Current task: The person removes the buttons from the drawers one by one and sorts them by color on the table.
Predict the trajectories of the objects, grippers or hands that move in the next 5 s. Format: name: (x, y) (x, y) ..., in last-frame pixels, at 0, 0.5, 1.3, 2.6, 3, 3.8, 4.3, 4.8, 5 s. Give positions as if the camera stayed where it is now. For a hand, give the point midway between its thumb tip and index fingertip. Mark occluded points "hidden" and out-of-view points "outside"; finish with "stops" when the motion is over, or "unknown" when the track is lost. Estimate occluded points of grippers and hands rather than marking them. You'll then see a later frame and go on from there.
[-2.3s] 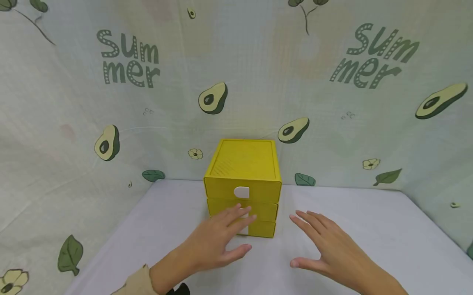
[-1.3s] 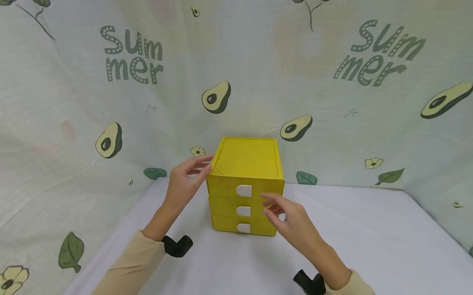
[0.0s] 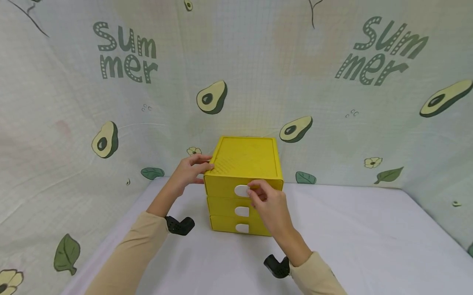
yellow drawer with white handle: (243, 188) (243, 189) (242, 194) (241, 204) (241, 203) (240, 204) (239, 207) (240, 212) (239, 214)
right hand: (248, 192) (248, 193) (248, 199) (246, 212) (246, 210) (247, 213) (246, 218) (246, 224) (246, 228)

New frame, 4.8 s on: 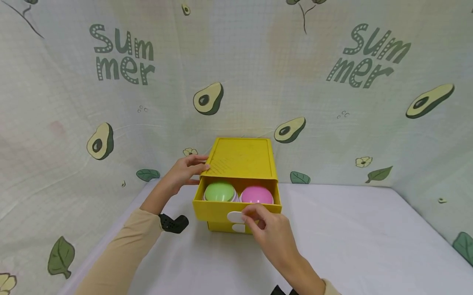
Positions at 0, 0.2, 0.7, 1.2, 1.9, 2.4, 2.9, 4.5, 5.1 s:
right hand: (243, 221) (244, 225) (244, 232) (244, 234) (262, 219) (260, 201) (258, 202) (256, 213) (255, 211)

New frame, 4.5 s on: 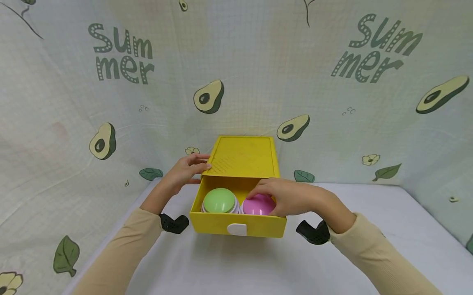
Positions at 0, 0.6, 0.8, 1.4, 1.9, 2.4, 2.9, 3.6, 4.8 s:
pink button with white base: (259, 206) (258, 206) (258, 205) (258, 201) (260, 198) (261, 196) (271, 196) (276, 197) (305, 195)
right hand: (256, 214) (256, 212) (257, 211) (254, 205) (256, 197) (260, 195) (269, 196) (275, 197) (310, 194)

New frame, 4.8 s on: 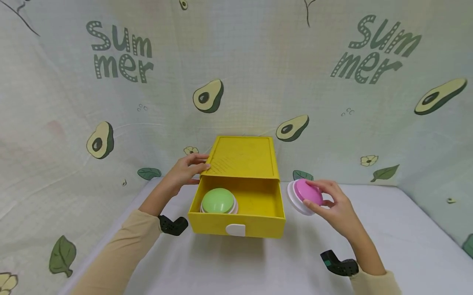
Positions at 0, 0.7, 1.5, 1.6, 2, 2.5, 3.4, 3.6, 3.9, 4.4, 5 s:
pink button with white base: (305, 196) (298, 202) (300, 210) (301, 210) (299, 212) (299, 212) (301, 213) (300, 212) (298, 216) stops
right hand: (309, 194) (300, 201) (298, 209) (298, 210) (297, 212) (297, 215) (297, 217) (297, 217) (301, 212) (304, 199) (290, 198)

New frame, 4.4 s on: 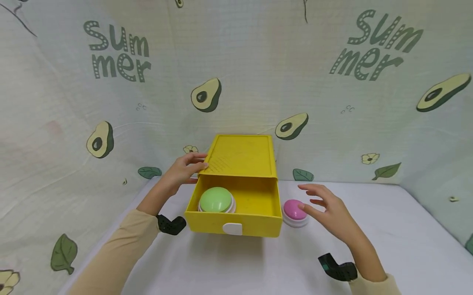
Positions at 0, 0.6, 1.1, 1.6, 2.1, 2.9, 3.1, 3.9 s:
right hand: (302, 198) (286, 197) (257, 191) (231, 196) (218, 201) (213, 208) (214, 207) (222, 206)

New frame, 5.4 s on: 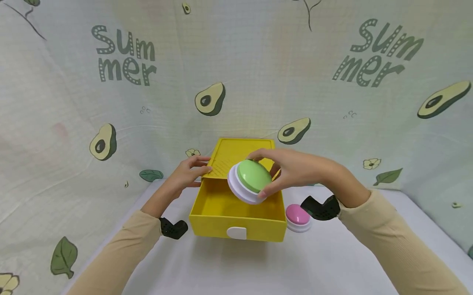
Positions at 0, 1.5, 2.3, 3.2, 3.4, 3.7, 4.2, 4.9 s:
green button with white base: (250, 181) (315, 192) (327, 203) (334, 217) stops
right hand: (254, 180) (320, 191) (330, 204) (340, 218) stops

